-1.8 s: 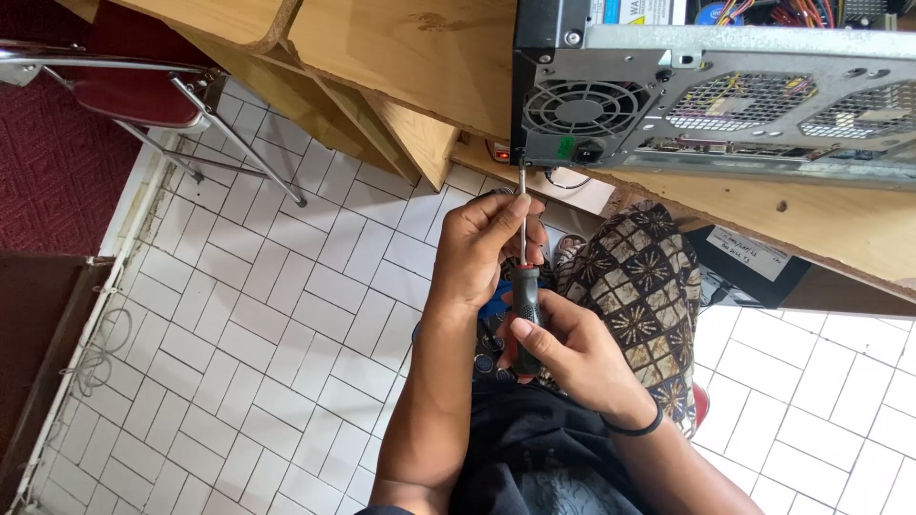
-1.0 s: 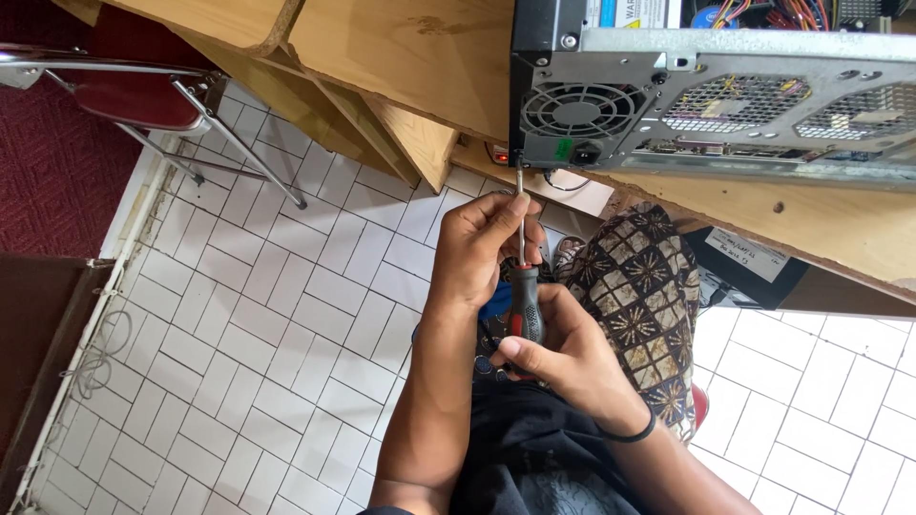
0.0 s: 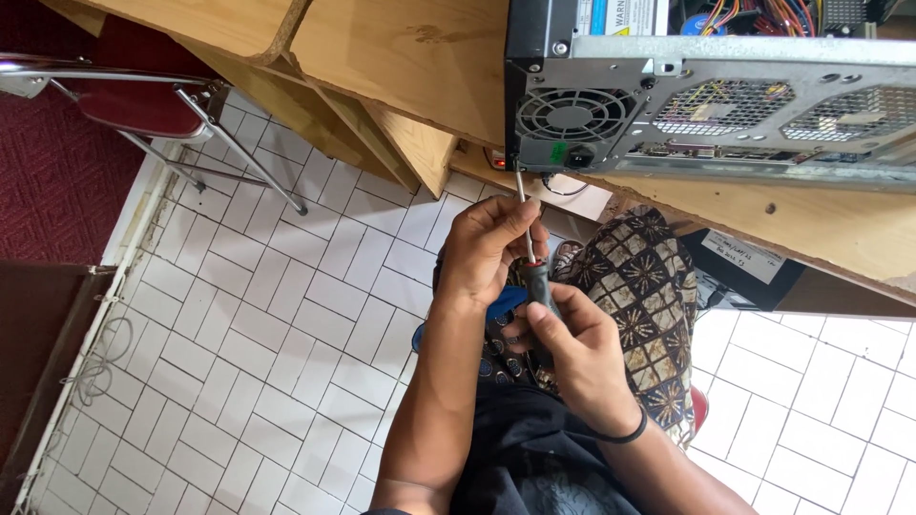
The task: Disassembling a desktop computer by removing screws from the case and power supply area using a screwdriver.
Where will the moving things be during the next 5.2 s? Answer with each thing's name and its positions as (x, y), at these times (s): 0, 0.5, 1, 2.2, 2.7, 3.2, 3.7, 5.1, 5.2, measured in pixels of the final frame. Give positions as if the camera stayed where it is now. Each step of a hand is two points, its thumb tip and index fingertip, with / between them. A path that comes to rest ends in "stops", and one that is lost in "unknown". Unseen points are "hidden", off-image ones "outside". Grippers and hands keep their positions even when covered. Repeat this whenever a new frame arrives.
left hand: (533, 209)/(531, 218) (521, 205)/(532, 213) (527, 202)/(524, 218) (524, 192)/(530, 199) (523, 188)/(540, 198) (520, 192)/(536, 202) (521, 193)/(535, 203) (524, 178)/(537, 187) (523, 178)/(534, 186)
right hand: (534, 308)/(527, 298) (507, 322)/(521, 287) (523, 311)/(505, 303) (529, 297)/(499, 286) (527, 290)/(505, 284) (513, 289)/(500, 310) (505, 297)/(510, 319) (535, 282)/(495, 292) (521, 287)/(497, 299)

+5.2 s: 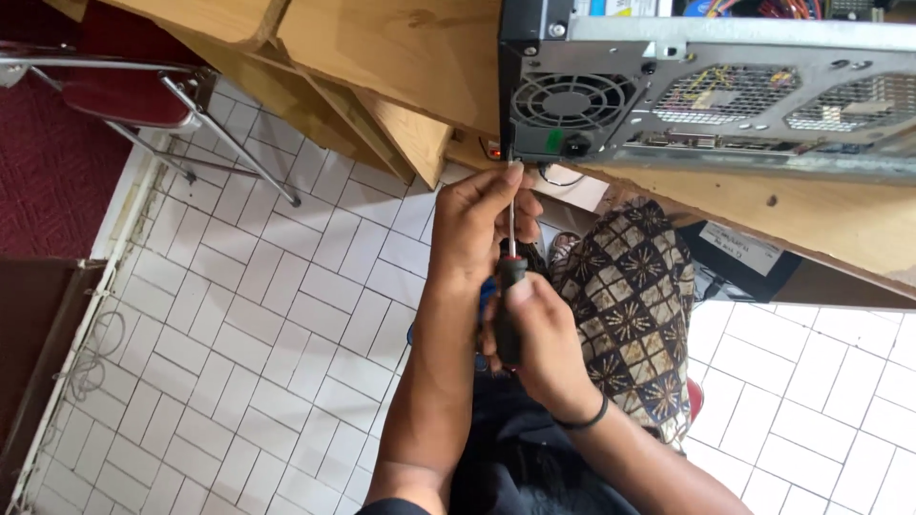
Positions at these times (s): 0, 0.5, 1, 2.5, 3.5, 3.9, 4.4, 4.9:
left hand: (517, 171)/(528, 179) (517, 169)/(529, 173) (511, 198)/(527, 206) (520, 188)/(534, 199) (513, 179)/(530, 192) (515, 182)/(529, 193) (512, 183)/(533, 187) (514, 186)/(527, 197)
right hand: (515, 284)/(490, 295) (509, 281)/(478, 292) (506, 279)/(478, 290) (513, 291)/(493, 289) (494, 309)/(480, 302) (492, 320)/(484, 315) (508, 322)/(488, 304) (500, 319)/(481, 304)

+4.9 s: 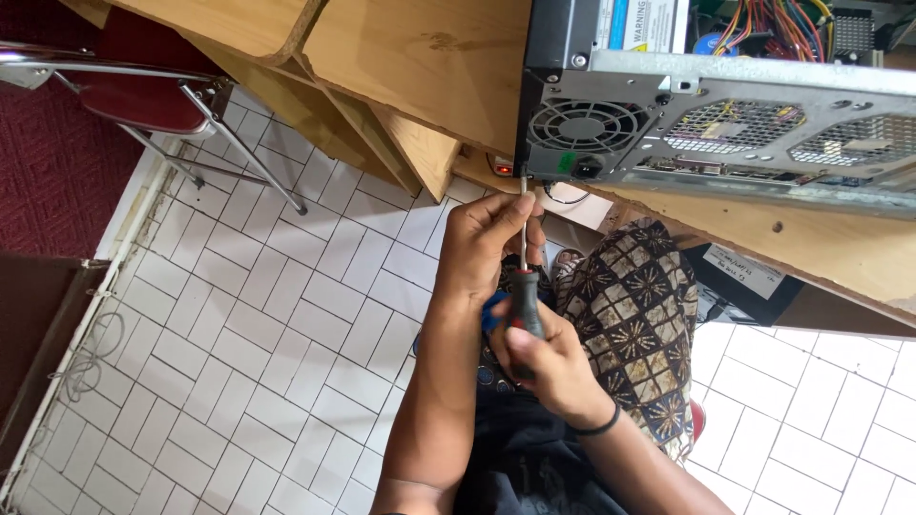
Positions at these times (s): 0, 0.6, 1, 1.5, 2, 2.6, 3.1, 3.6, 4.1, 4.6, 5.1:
left hand: (529, 202)/(541, 213) (538, 211)/(549, 218) (534, 208)/(553, 222) (536, 214)/(546, 230) (536, 218)/(550, 231) (534, 218)/(543, 234) (528, 224)/(555, 226) (530, 223)/(558, 225) (523, 224)/(552, 229) (527, 222)/(539, 231) (532, 220)/(546, 229)
right hand: (512, 332)/(493, 316) (531, 315)/(504, 304) (526, 311)/(508, 303) (524, 310)/(528, 333) (511, 319)/(522, 330) (533, 325)/(512, 322) (544, 324)/(517, 325) (531, 336)/(513, 329) (506, 335)/(502, 327) (498, 332)/(495, 315) (503, 323)/(517, 337)

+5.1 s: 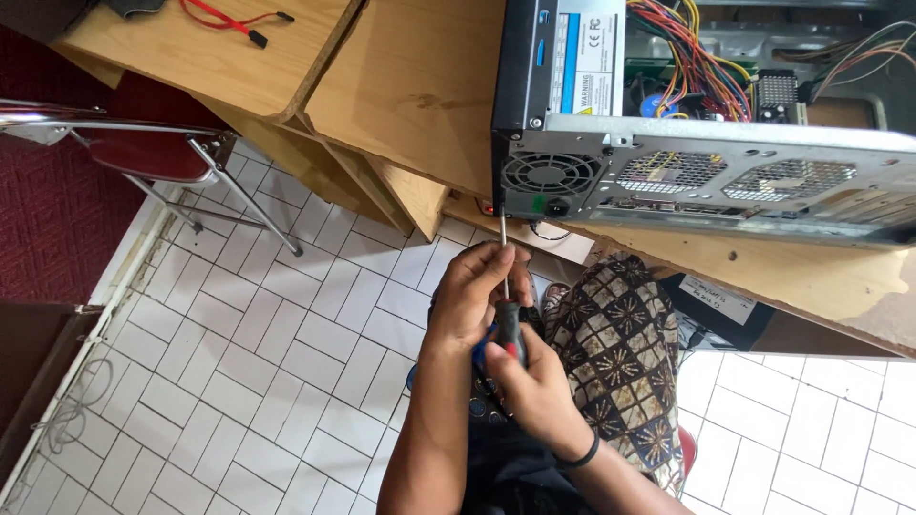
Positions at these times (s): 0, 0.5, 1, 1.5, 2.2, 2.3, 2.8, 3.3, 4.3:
black and red screwdriver: (507, 316) (504, 319) (510, 315) (501, 313) (499, 312) (494, 314) (484, 312) (486, 312) (491, 317)
left hand: (511, 252)/(525, 260) (507, 246)/(520, 260) (508, 245)/(521, 259) (509, 242)/(516, 258) (508, 240)/(514, 254) (508, 240)/(511, 255) (506, 235)/(502, 254) (511, 228)/(501, 253) (496, 326)/(511, 342)
right hand: (490, 348)/(503, 361) (482, 347)/(491, 351) (493, 339)/(499, 347) (477, 347)/(504, 361) (474, 360)/(499, 362) (475, 360)/(479, 366) (474, 368)/(474, 369) (474, 368)/(485, 368) (478, 379)/(465, 402)

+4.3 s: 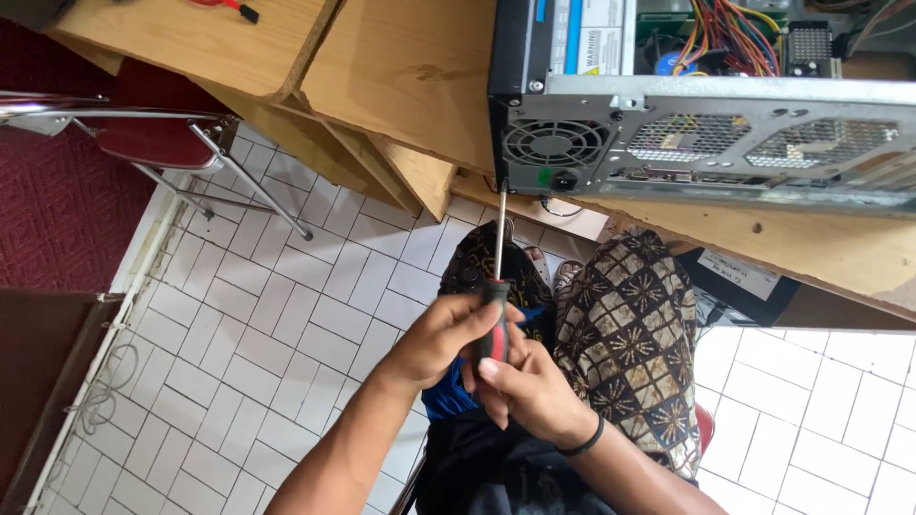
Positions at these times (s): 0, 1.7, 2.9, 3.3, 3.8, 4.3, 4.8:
black and red screwdriver: (495, 296) (469, 284) (459, 127) (459, 132) (474, 130) (445, 231) (534, 295)
open desktop computer case: (704, 102) hidden (760, 127) (748, 123) (746, 137) (702, 143) (702, 143)
left hand: (499, 306)/(516, 322) (489, 290)/(490, 302) (514, 130)/(511, 111) (514, 131)/(511, 114) (522, 126)/(519, 128) (476, 220)/(513, 223) (554, 300)/(558, 331)

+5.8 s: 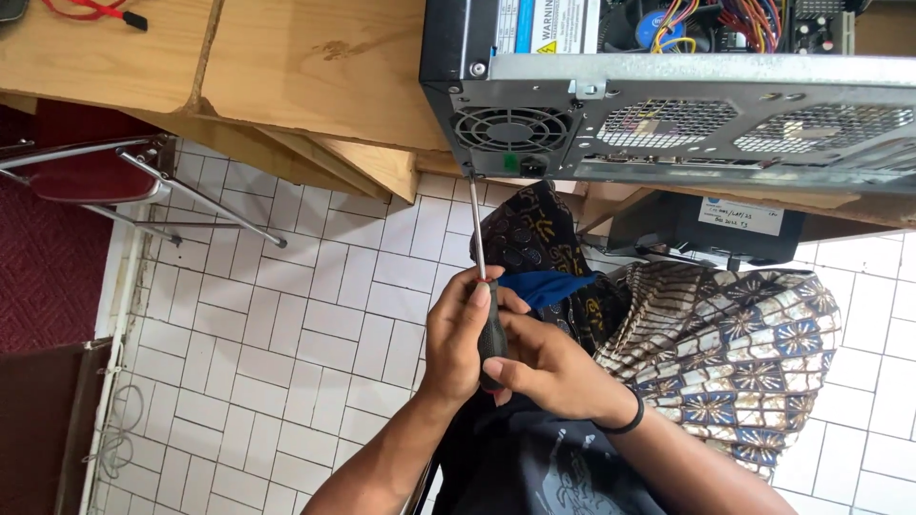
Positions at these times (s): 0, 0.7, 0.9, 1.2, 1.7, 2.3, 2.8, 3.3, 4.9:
black and red screwdriver: (485, 292) (473, 290) (472, 290) (473, 286) (475, 292) (481, 285) (475, 284) (478, 283) (704, 342)
left hand: (481, 291)/(499, 270) (483, 286)/(493, 276) (487, 284)/(496, 278) (487, 280)/(498, 271) (478, 292)/(493, 300) outside/(550, 61) outside/(555, 49) outside/(543, 62) outside/(504, 71)
right hand: (489, 367)/(470, 337) (472, 375)/(475, 345) (470, 369)/(469, 349) (457, 378)/(475, 360) (463, 360)/(465, 368) (466, 307)/(460, 314) (473, 280)/(454, 302) (490, 267)/(457, 305) (681, 347)/(682, 336)

